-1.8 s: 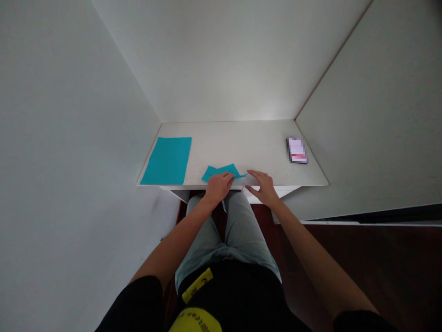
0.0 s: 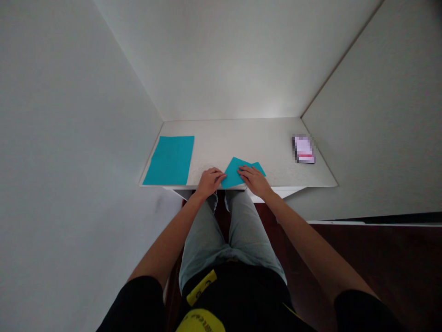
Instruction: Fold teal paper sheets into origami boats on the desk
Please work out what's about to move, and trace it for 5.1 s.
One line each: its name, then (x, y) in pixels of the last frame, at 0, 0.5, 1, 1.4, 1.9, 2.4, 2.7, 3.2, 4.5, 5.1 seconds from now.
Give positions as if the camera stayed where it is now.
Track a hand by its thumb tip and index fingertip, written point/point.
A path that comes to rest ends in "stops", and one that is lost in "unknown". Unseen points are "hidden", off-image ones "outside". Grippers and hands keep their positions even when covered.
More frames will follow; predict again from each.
left hand: (225, 175)/(227, 177) (227, 179)/(233, 171) (229, 180)/(233, 170) (229, 180)/(233, 170) (230, 194)/(231, 182) (221, 178)/(222, 177) (220, 173)/(221, 167) (235, 189)/(236, 177) (220, 173)/(219, 174) (222, 177)/(222, 171)
right hand: (241, 176)/(235, 172) (251, 166)/(256, 158) (251, 165)/(253, 158) (253, 173)/(248, 166) (253, 186)/(252, 175) (256, 178)/(254, 173) (256, 174)/(255, 166) (236, 188)/(233, 174) (253, 170)/(255, 162) (227, 189)/(226, 175)

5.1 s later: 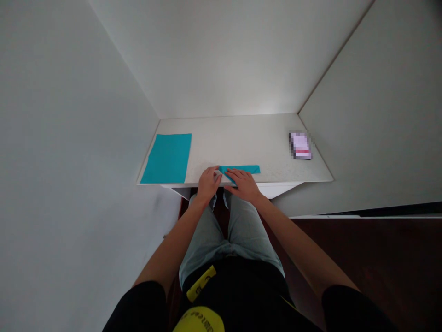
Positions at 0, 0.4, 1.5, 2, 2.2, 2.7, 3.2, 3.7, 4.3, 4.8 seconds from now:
folded teal paper: (238, 172) (237, 174) (230, 171) (234, 174) (235, 177) (237, 178) (236, 157) (234, 164) (235, 167) (233, 169)
left hand: (220, 175)/(220, 169) (224, 174)/(225, 169) (221, 169)/(220, 163) (218, 172)/(218, 167) (219, 174)/(218, 169) (223, 177)/(220, 176) (222, 165)/(222, 166) (230, 169)/(230, 153) (233, 173)/(236, 169) (234, 176)/(234, 158)
right hand: (225, 186)/(224, 172) (224, 192)/(222, 175) (247, 172)/(249, 171) (249, 171)/(248, 167) (249, 173)/(250, 169) (251, 171)/(254, 170) (251, 157)/(249, 152) (240, 176)/(237, 172) (241, 175)/(237, 168) (237, 173)/(234, 164)

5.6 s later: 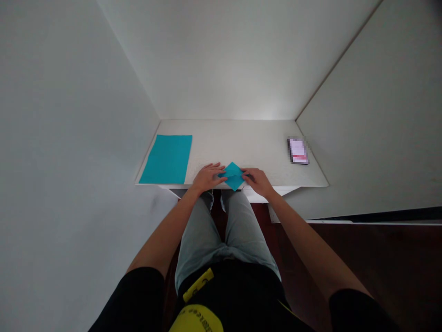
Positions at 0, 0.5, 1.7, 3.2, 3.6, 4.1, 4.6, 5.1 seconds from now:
folded teal paper: (233, 175) (233, 175) (234, 171) (233, 177) (236, 174) (231, 165) (233, 169) (238, 174)
left hand: (226, 179)/(227, 173) (226, 171)/(229, 163) (226, 169)/(226, 171) (230, 185)/(230, 175) (238, 180)/(237, 174) (226, 156)/(224, 160) (229, 161)/(226, 164) (235, 169)/(233, 168)
right hand: (242, 176)/(241, 177) (241, 171)/(237, 165) (247, 170)/(244, 171) (237, 184)/(236, 170) (249, 170)/(246, 162) (238, 169)/(236, 165) (238, 172)/(235, 168) (236, 173)/(235, 170)

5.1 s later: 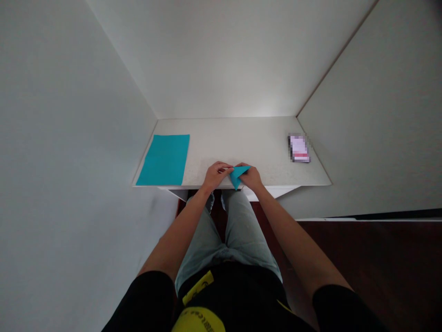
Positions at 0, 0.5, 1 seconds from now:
left hand: (234, 169)/(232, 168) (238, 181)/(235, 166) (227, 166)/(229, 161)

